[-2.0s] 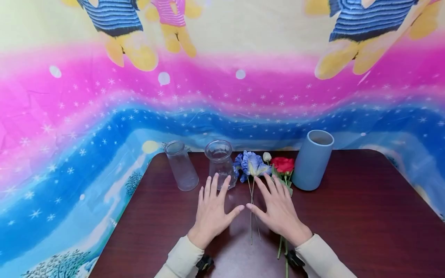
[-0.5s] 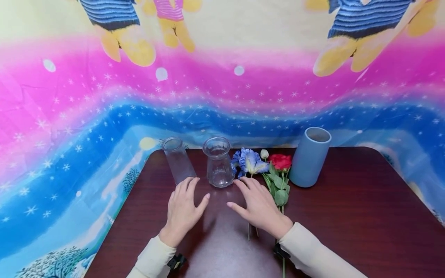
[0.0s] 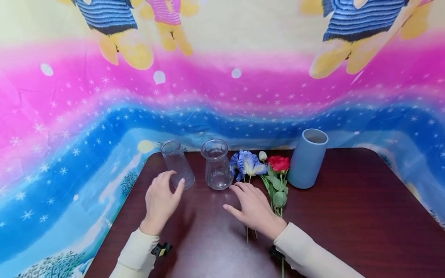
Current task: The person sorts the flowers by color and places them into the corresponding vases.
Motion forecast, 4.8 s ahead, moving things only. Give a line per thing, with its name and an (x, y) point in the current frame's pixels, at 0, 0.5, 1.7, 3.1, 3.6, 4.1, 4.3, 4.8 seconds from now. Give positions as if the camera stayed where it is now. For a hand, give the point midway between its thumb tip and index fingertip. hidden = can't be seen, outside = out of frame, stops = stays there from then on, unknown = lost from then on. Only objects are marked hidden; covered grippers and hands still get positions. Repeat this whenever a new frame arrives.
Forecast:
tall frosted glass vase: (178, 164) (178, 164) (178, 165) (181, 173) (187, 182) (189, 189) stops
left hand: (181, 177) (166, 161) (161, 153) (165, 162) (171, 171) (173, 178) stops
right hand: (229, 197) (230, 199) (233, 201) (247, 202) (250, 204) (253, 205) (254, 205) (254, 202)

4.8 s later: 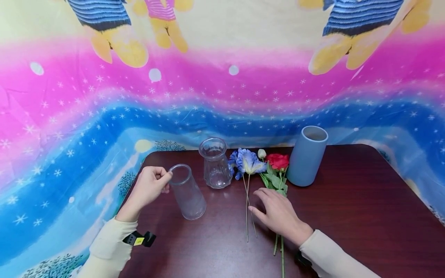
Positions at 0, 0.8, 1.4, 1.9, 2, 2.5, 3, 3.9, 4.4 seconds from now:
right hand: (254, 201) (251, 198) (251, 196) (251, 197) (251, 197) (254, 194) (255, 195) (260, 195) (262, 193)

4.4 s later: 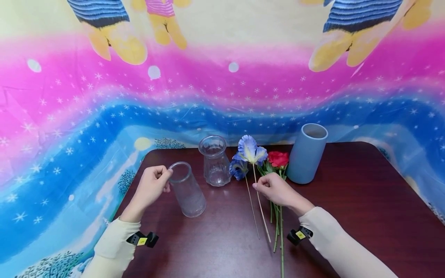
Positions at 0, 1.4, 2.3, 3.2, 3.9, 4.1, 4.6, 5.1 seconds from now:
blue iris flower: (252, 154) (247, 130) (230, 117) (208, 96) (183, 79) (181, 76) (179, 86) (173, 110)
right hand: (261, 191) (251, 176) (232, 165) (207, 147) (187, 137) (184, 134) (180, 138) (180, 155)

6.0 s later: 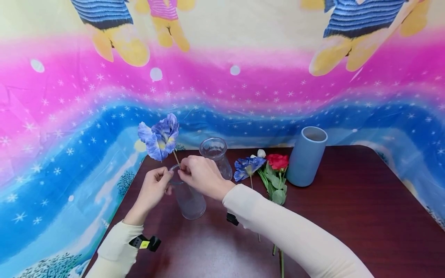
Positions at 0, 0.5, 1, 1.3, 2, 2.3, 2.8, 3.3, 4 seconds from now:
blue iris flower: (162, 141) (168, 137) (170, 153) stops
right hand: (182, 173) (181, 174) (181, 174) (184, 176) (208, 171) (221, 167) (238, 170) (251, 185) (253, 195)

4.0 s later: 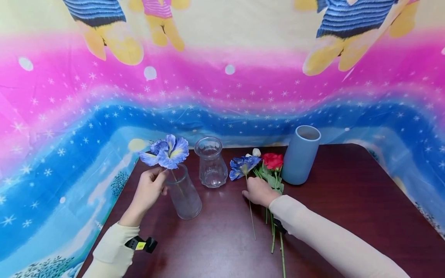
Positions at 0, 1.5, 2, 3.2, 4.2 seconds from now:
blue iris flower: (244, 167) (243, 162) (244, 155) (249, 136) (246, 120)
right hand: (249, 194) (251, 187) (251, 180) (255, 170) (245, 163)

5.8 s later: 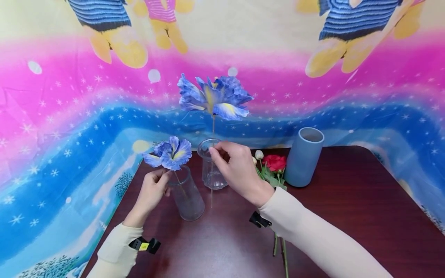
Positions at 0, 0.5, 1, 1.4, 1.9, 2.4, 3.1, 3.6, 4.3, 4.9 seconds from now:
blue iris flower: (214, 104) (202, 99) (204, 96) (210, 89) (196, 103) (178, 124) (171, 143) (179, 143) (183, 158) (187, 161)
right hand: (213, 152) (199, 148) (197, 141) (197, 135) (188, 142) (182, 161) (183, 175) (186, 178) (186, 179) (191, 186)

